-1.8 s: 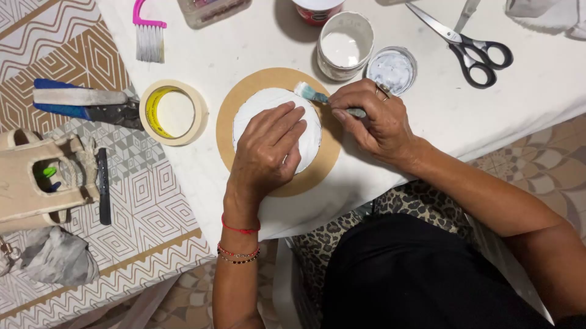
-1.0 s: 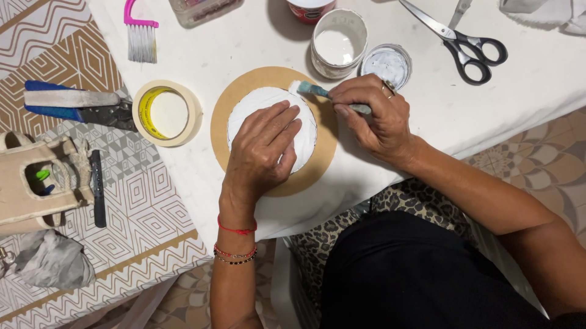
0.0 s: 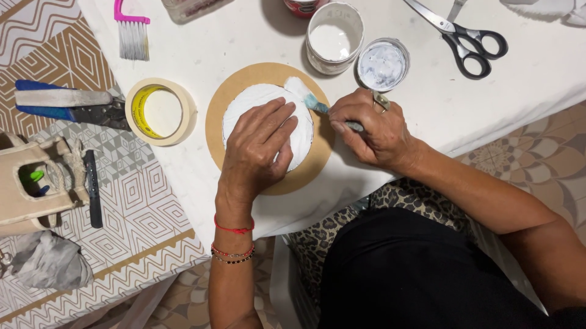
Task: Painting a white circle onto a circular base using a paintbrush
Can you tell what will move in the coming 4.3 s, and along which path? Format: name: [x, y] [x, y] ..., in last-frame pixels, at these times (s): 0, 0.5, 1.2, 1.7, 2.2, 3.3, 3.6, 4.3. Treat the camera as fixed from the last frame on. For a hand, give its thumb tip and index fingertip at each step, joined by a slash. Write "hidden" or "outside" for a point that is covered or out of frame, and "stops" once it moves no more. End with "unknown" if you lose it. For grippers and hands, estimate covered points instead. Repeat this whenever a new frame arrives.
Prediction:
teal-handled paintbrush: [330, 112] [333, 125] [321, 97] [317, 95] [317, 93] [333, 104] [334, 105] [359, 36]
right hand: [335, 124]/[334, 121] [336, 137]/[335, 132] [323, 108]/[323, 102] [319, 107]/[316, 101] [320, 107]/[318, 101] [339, 119]/[339, 113] [335, 118]/[336, 114] [355, 28]/[358, 37]

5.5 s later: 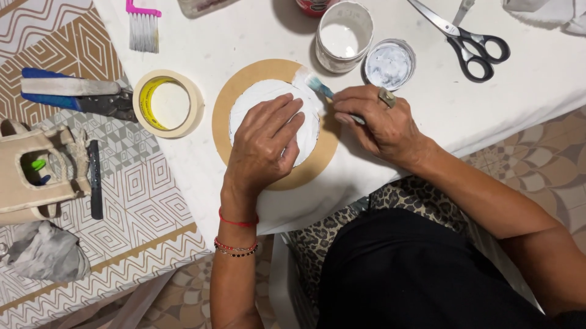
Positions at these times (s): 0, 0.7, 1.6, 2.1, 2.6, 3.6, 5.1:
teal-handled paintbrush: [334, 100] [333, 94] [354, 122] [357, 137] [352, 149] [338, 155] [338, 178]
right hand: [341, 113]/[337, 107] [339, 112]/[336, 103] [357, 138]/[358, 131] [363, 151]/[361, 145] [355, 169]/[358, 163] [340, 175]/[341, 174] [345, 194]/[345, 186]

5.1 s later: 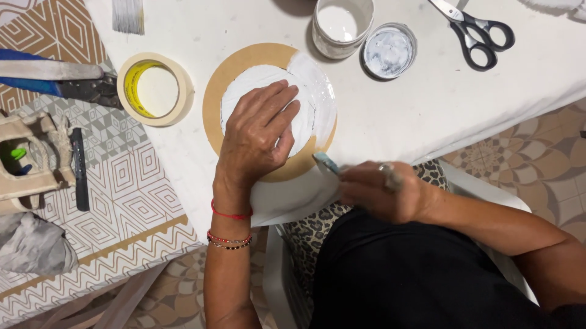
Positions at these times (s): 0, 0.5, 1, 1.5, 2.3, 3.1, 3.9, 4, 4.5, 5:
teal-handled paintbrush: [335, 169] [360, 101] [345, 157] [345, 161] [333, 157] [380, 27] [407, 5] [408, 4] [392, 57] [377, 92]
round wooden base with white circle: [269, 111] [269, 111] [269, 111] [269, 111] [269, 111] [269, 111] [269, 111] [269, 111] [283, 131] [281, 129]
left hand: [285, 120]/[302, 105] [286, 120]/[301, 105] [286, 120]/[301, 105] [287, 121]/[301, 105] [287, 121]/[301, 105] [279, 123]/[284, 81] [279, 121]/[224, 42] [276, 125]/[217, 49] [282, 181]/[212, 106] [250, 157]/[207, 131]
right hand: [342, 185]/[342, 177] [366, 108]/[367, 103] [347, 160]/[345, 156] [357, 170]/[356, 165] [345, 183]/[344, 178] [377, 28]/[372, 13] outside outside [442, 72]/[416, 58] [423, 107]/[400, 99]

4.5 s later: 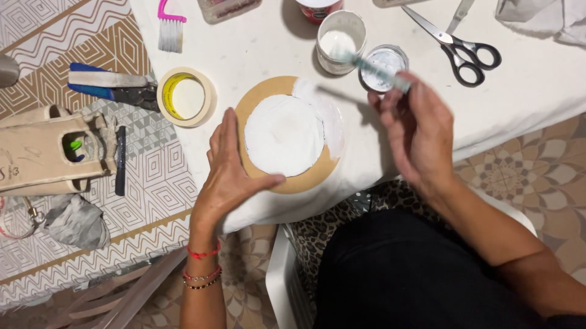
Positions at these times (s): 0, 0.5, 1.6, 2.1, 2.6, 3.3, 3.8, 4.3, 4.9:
teal-handled paintbrush: [377, 70] [366, 100] [364, 110] [342, 122] [334, 125] [335, 122] [329, 121] [332, 136] [332, 150]
round wooden base with white circle: [287, 134] [286, 132] [270, 135] stops
left hand: [281, 176]/[226, 109] [255, 153]/[221, 130] [228, 179]/[215, 161] [274, 158]/[279, 139] [302, 149]/[303, 128] stops
right hand: [419, 83]/[399, 72] [405, 114]/[388, 107] [376, 127]/[381, 119] [353, 137]/[351, 128] [345, 143]/[344, 134] [346, 139]/[346, 130] [337, 136]/[337, 126] [340, 153]/[341, 146] [335, 167]/[339, 161]

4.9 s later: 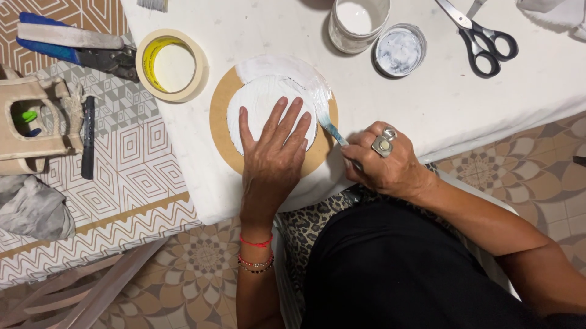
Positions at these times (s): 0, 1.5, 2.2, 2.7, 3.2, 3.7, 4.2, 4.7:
teal-handled paintbrush: [340, 139] [339, 97] [356, 141] [341, 97] [344, 157] [351, 150] [357, 110] [345, 152]
right hand: [341, 157]/[346, 150] [350, 113]/[351, 103] [369, 151]/[371, 143] [353, 109]/[355, 100] [348, 172]/[352, 165] [363, 146]/[363, 143] [366, 106]/[367, 103] [354, 170]/[353, 170]

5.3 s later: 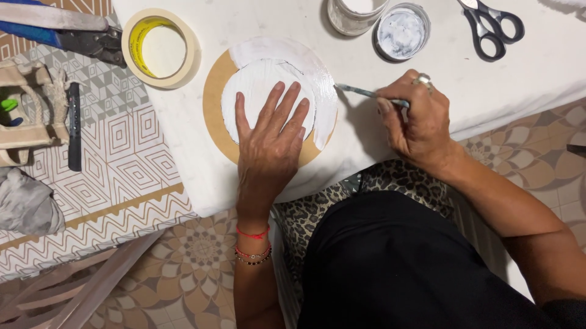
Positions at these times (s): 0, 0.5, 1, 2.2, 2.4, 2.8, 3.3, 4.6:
teal-handled paintbrush: [371, 94] [348, 157] [342, 92] [315, 176] [329, 169] [364, 119] [323, 181] [349, 75]
left hand: [304, 127]/[309, 104] [305, 126]/[309, 103] [297, 126]/[307, 105] [294, 128]/[305, 104] [294, 128]/[304, 104] [295, 128]/[304, 105] [291, 126]/[304, 105] [291, 124]/[306, 106]
right hand: [382, 103]/[383, 100] [366, 167]/[366, 162] [347, 103]/[353, 100] [319, 187]/[323, 190] [353, 167]/[343, 171] [376, 122]/[375, 125] [339, 179]/[348, 174] [358, 70]/[359, 73]

